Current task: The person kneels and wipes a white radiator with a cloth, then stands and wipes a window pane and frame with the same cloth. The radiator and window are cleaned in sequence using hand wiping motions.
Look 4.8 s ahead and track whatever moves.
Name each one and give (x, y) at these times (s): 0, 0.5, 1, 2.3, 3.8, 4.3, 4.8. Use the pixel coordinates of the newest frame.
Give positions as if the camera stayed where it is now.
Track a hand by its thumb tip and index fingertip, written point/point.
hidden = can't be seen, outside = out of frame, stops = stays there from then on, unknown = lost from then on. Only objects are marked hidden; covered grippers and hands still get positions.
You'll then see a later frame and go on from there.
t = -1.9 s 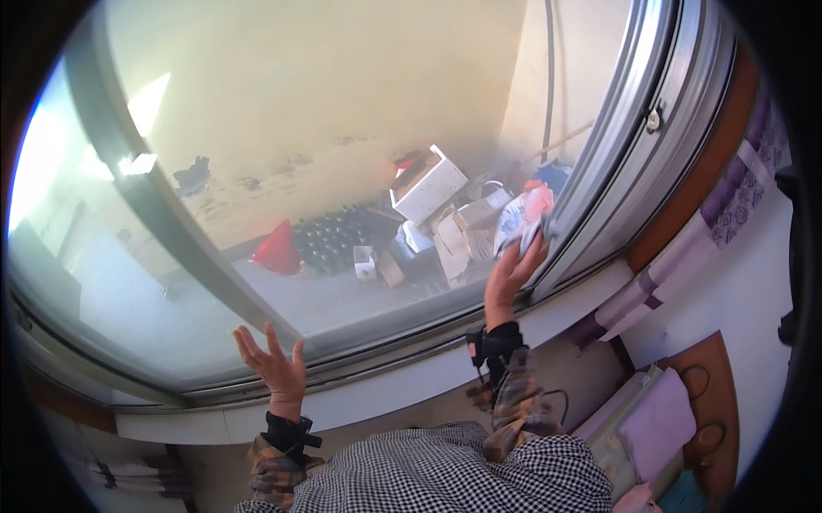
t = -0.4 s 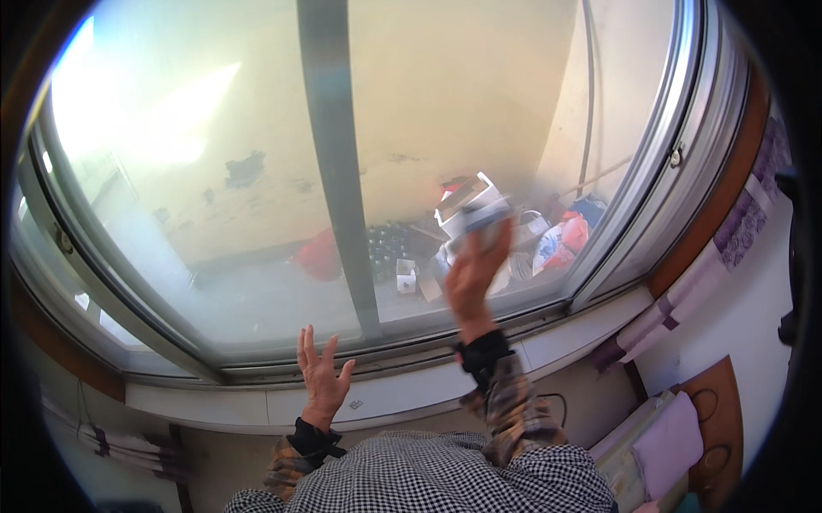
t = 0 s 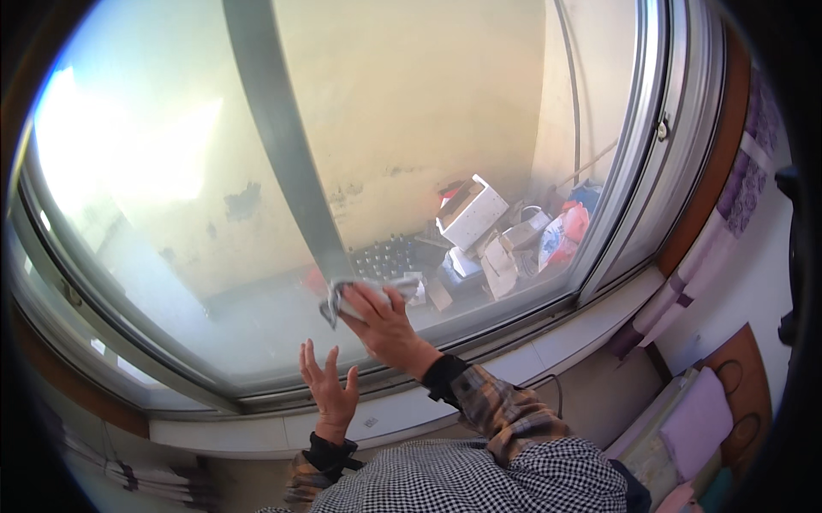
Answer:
grey-white cloth: (360, 298) (460, 226) (589, 190) (545, 284) (511, 236) (480, 268) (411, 348)
left hand: (352, 371)/(335, 352) (379, 308)/(336, 289) (370, 312)/(329, 295) (365, 315)/(320, 299) (341, 407)/(334, 398) (335, 458)/(333, 456) (334, 490)/(329, 489)
right hand: (367, 322)/(343, 307) (460, 252)/(454, 231) (566, 202)/(588, 181) (540, 287)/(558, 275) (492, 263)/(515, 234) (464, 285)/(490, 261) (402, 345)/(429, 325)

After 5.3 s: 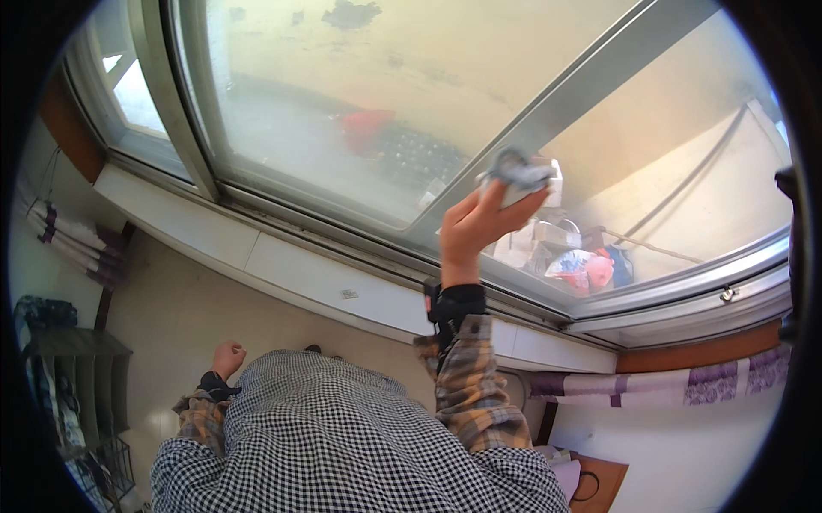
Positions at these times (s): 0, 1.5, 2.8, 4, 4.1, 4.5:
grey-white cloth: (516, 176) (329, 224) (511, 299) (307, 242) (301, 247) (347, 267)
aluminium-framed sliding window sash: (136, 92) (136, 92) (136, 92) (136, 92) (136, 92) (122, 45)
left hand: (244, 351)/(238, 348) (212, 321)/(207, 317) (279, 339)/(273, 333) (202, 247)/(191, 234) (194, 228)/(180, 213) (200, 153)/(176, 140)
right hand: (487, 189)/(505, 163) (339, 211)/(354, 214) (521, 295)/(529, 289) (316, 258)/(330, 229) (300, 265)/(310, 237) (339, 283)/(357, 259)

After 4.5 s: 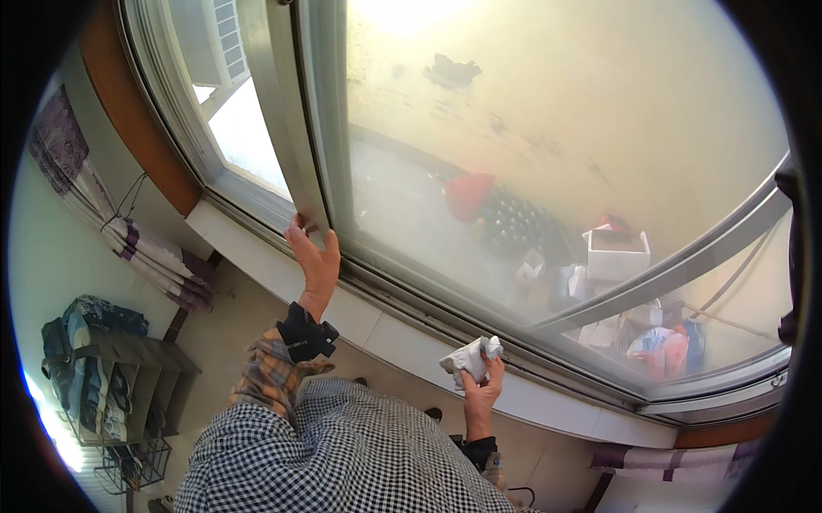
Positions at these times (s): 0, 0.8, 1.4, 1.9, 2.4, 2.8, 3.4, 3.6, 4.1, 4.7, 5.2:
grey-white cloth: (471, 359) (532, 376) (533, 432) (564, 458) (611, 495) (674, 457) (752, 387) (757, 384) hidden hidden hidden
aluminium-framed sliding window sash: (234, 96) (362, 148) (569, 242) (651, 293) (716, 389) (716, 389) (716, 389) (716, 389) (716, 389) (716, 389) hidden
left hand: (330, 230)/(301, 211) (466, 314)/(432, 285) (534, 364)/(514, 328) (540, 363)/(529, 332) (617, 429)/(635, 418) (677, 425)/(695, 413) (699, 396)/(712, 385) (698, 390)/(703, 376) (693, 389)/(698, 374) (686, 383)/(689, 375) (695, 394)/(693, 378)
right hand: (461, 372)/(482, 352) (524, 393)/(543, 369) (522, 444)/(542, 428) (550, 469)/(570, 460) (614, 500)/(618, 492) (678, 464)/(682, 454) (742, 393)/(751, 391) (752, 395)/(754, 389) unknown

